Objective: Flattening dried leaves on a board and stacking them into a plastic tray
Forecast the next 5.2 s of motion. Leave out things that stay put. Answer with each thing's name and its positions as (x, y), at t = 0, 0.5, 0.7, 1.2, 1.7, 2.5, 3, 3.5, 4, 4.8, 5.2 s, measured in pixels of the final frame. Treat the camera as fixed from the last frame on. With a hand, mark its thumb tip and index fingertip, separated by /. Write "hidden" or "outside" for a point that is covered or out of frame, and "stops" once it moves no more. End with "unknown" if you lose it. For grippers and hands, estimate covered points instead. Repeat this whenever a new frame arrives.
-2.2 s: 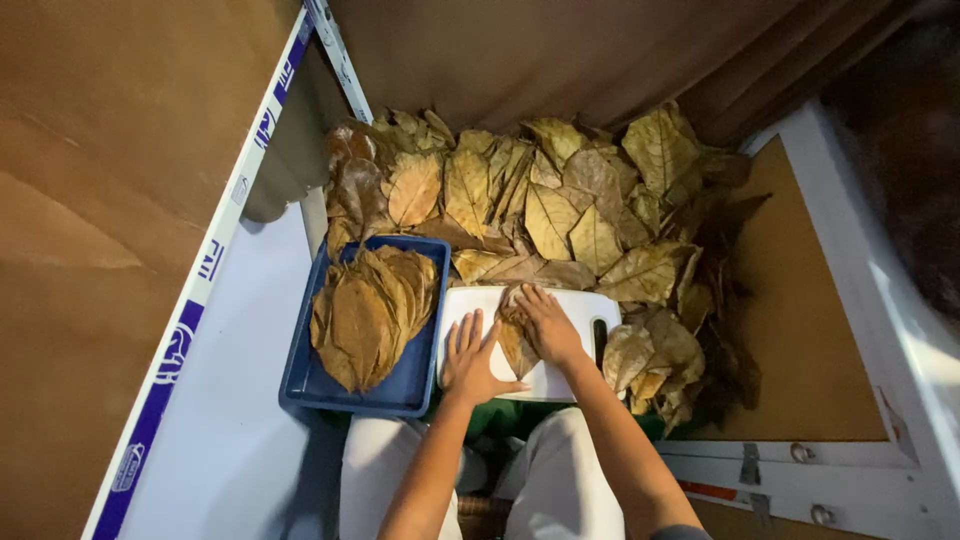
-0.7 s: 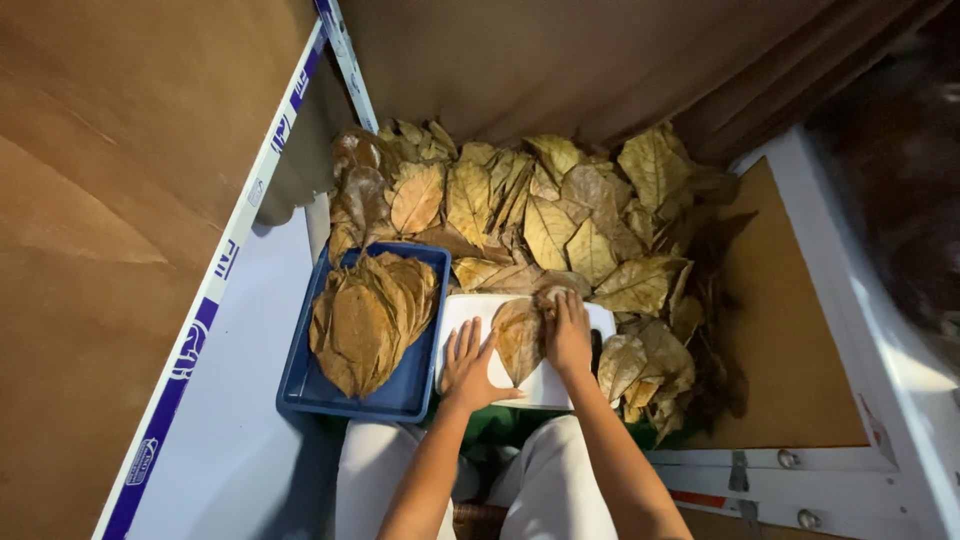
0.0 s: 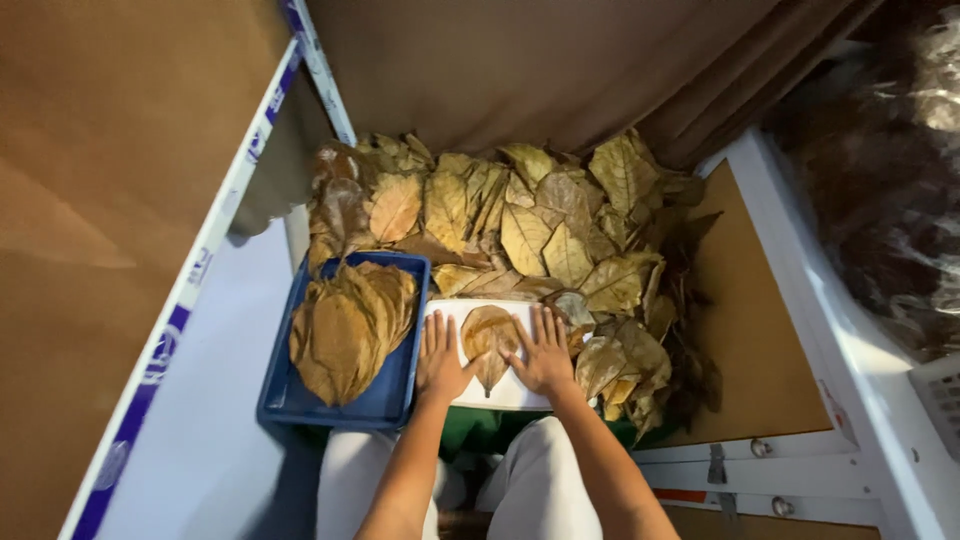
dried brown leaf: (490, 342) (495, 339) (499, 343) (510, 325) (506, 326) (502, 351) stops
brown-stained wiping rag: (570, 310) (570, 310) (570, 310) (570, 310) (570, 310) (570, 310) (553, 303) (535, 312) (539, 317) (532, 317) (526, 316)
left hand: (485, 361)/(451, 320) (487, 352)/(470, 336) (483, 352)/(470, 356) (502, 359)/(477, 348) (496, 360)/(492, 340) (477, 358)/(496, 337) (475, 355)/(489, 324) (473, 349)/(477, 322) (506, 385)/(493, 331) (506, 375)/(497, 332) (507, 376)/(494, 325)
right hand: (501, 355)/(513, 317) (511, 345)/(508, 318) (495, 358)/(510, 322) (498, 350)/(501, 326) (488, 367)/(500, 340) (531, 328)/(509, 306) (546, 332)/(552, 300) (526, 337)/(548, 305) (527, 332)/(540, 307) (530, 327)/(532, 311) (522, 332)/(527, 326)

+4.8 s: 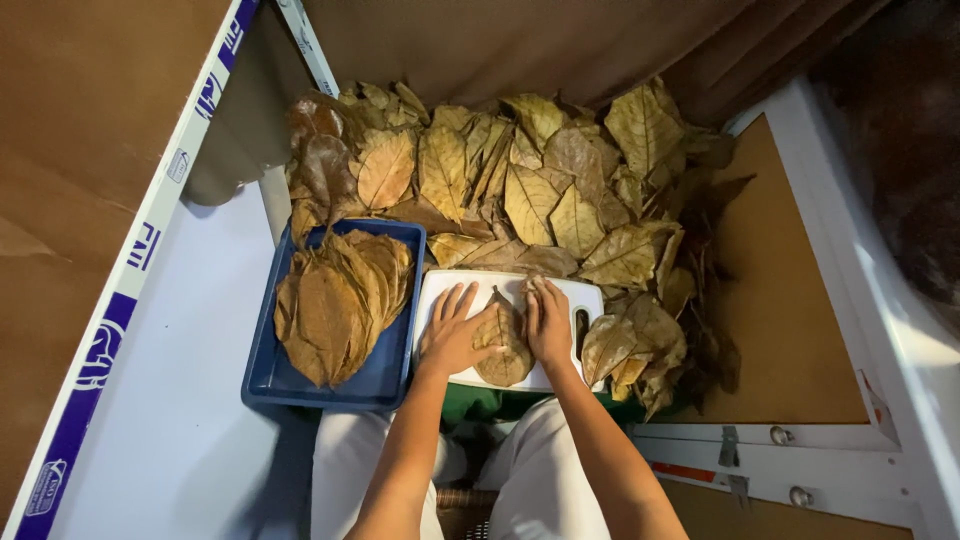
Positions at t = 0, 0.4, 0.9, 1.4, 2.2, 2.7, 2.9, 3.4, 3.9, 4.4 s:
brown-stained wiping rag: (534, 295) (527, 293) (522, 298) (513, 310) (523, 301) (529, 289) (526, 296) (517, 297) (511, 314) (499, 342)
left hand: (504, 351)/(495, 304) (505, 353)/(492, 297) (503, 351)/(489, 294) (503, 350)/(488, 292) (503, 350)/(487, 293) (503, 352)/(486, 292) (504, 356)/(486, 293) (502, 361)/(486, 288) (490, 373)/(472, 300) (500, 381)/(471, 305)
right hand: (532, 298)/(534, 282) (522, 303)/(528, 297) (518, 300)/(525, 298) (505, 309)/(515, 304) (523, 294)/(533, 282) (523, 294)/(527, 277) (526, 302)/(525, 280) (512, 297)/(516, 282) (514, 301)/(511, 289) (491, 349)/(500, 320)

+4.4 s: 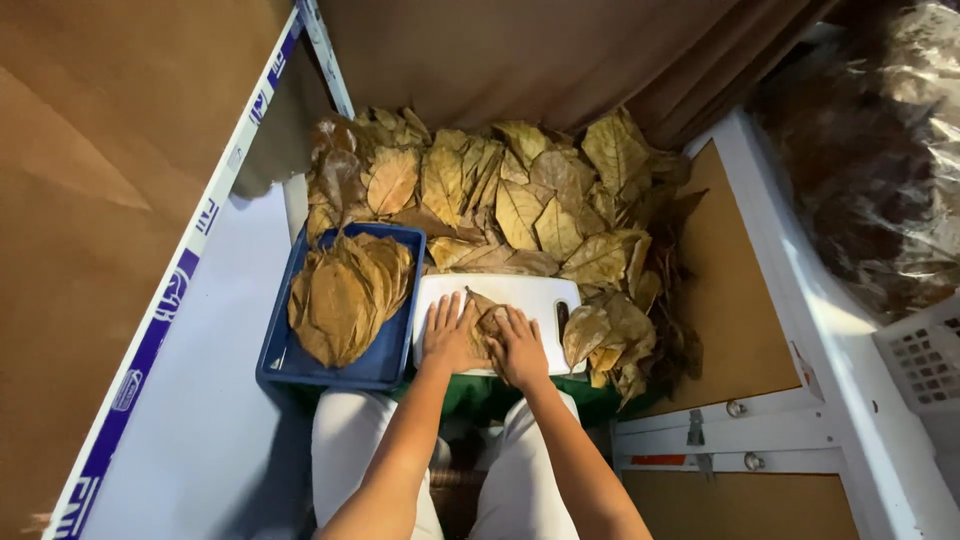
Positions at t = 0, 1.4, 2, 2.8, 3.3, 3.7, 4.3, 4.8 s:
brown-stained wiping rag: (495, 332) (501, 355) (486, 363) (494, 338) (522, 354) (495, 328) (526, 348) (492, 332)
left hand: (496, 365)/(471, 300) (492, 304)/(502, 289) (491, 303)/(499, 288) (484, 321)/(489, 296) (498, 344)/(488, 295) (484, 351)/(486, 295) (490, 368)/(487, 296) (482, 369)/(485, 298)
right hand: (488, 340)/(496, 316) (493, 344)/(496, 323) (480, 372)/(481, 346) (487, 345)/(498, 313) (526, 346)/(526, 327) (484, 331)/(495, 301) (524, 337)/(524, 319) (481, 346)/(495, 311)

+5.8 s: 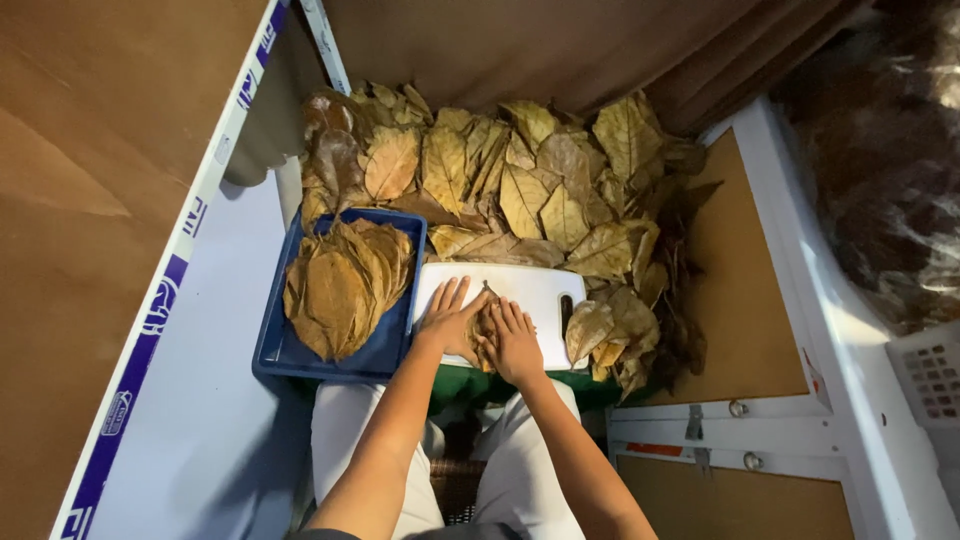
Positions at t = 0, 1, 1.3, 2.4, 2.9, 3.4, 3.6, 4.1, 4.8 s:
brown-stained wiping rag: (490, 328) (492, 337) (498, 362) (476, 357) (481, 313) (472, 350) (473, 371) (489, 301) (477, 376)
left hand: (479, 362)/(486, 291) (485, 368)/(486, 291) (482, 367)/(487, 290) (491, 307)/(482, 278) (475, 290)/(466, 268) (477, 300)/(482, 279) (483, 300)/(482, 278) (479, 296)/(475, 278) (482, 311)/(483, 275)
right hand: (478, 340)/(492, 306) (481, 352)/(488, 320) (490, 370)/(490, 352) (465, 364)/(457, 339) (472, 314)/(473, 293) (461, 356)/(459, 326) (467, 373)/(458, 356) (471, 324)/(486, 290) (479, 371)/(471, 356)

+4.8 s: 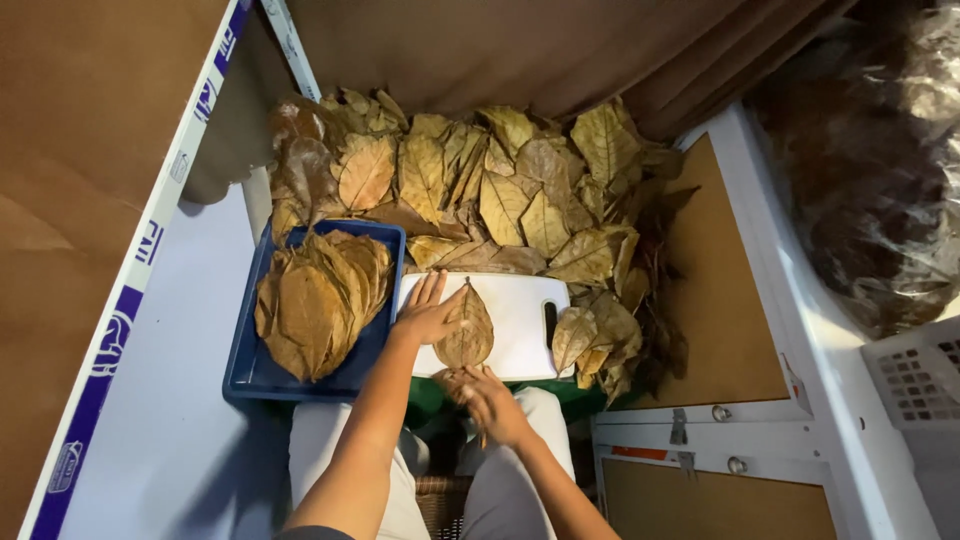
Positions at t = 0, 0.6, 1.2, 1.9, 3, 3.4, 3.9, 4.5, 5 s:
brown-stained wiping rag: (463, 391) (472, 318) (484, 356) (461, 335) (452, 352) (478, 384) (480, 325) (509, 318) (458, 311)
left hand: (466, 323)/(466, 286) (463, 360)/(462, 286) (457, 359)/(465, 286) (459, 368)/(462, 284) (469, 308)/(463, 285) (473, 349)/(465, 284) (475, 352)/(462, 307) (479, 359)/(446, 308) (469, 357)/(442, 315)
right hand: (465, 387)/(456, 371) (459, 337)/(468, 303) (479, 350)/(480, 331) (458, 357)/(448, 326) (431, 361)/(437, 333) (476, 379)/(475, 373) (470, 334)/(474, 302) (511, 315)/(507, 296) (450, 325)/(446, 305)

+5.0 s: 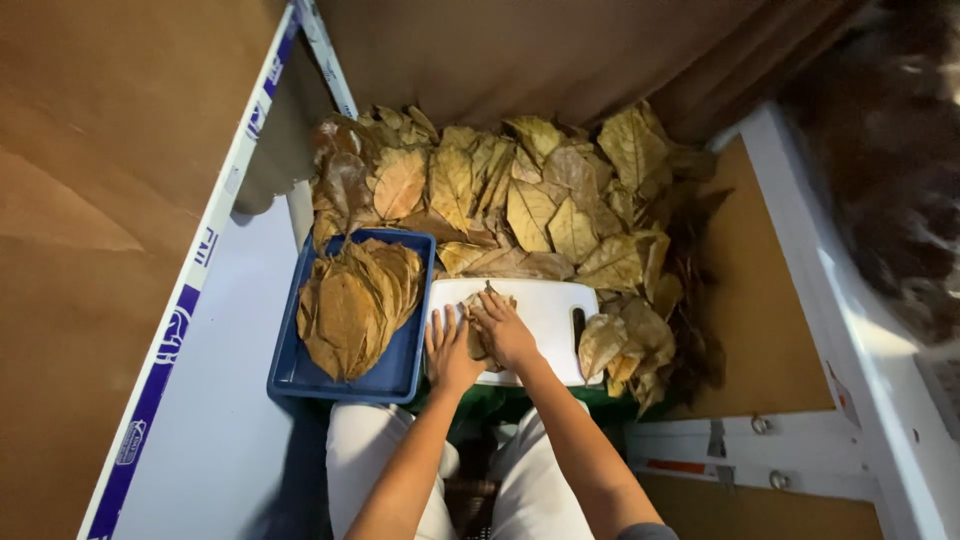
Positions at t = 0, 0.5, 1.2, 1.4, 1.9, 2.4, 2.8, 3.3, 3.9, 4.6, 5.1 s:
brown-stained wiping rag: (482, 312) (501, 294) (504, 306) (523, 287) (504, 342) (523, 286) (497, 351) (498, 304) (498, 346) (496, 303) (502, 350)
right hand: (473, 325)/(470, 306) (490, 305)/(492, 284) (503, 317)/(496, 296) (517, 294)/(516, 275) (499, 349)/(492, 326) (514, 296)/(514, 273) (494, 358)/(486, 338) (494, 307)/(491, 290) (495, 347)/(487, 330) (496, 304)/(492, 287) (498, 355)/(492, 335)

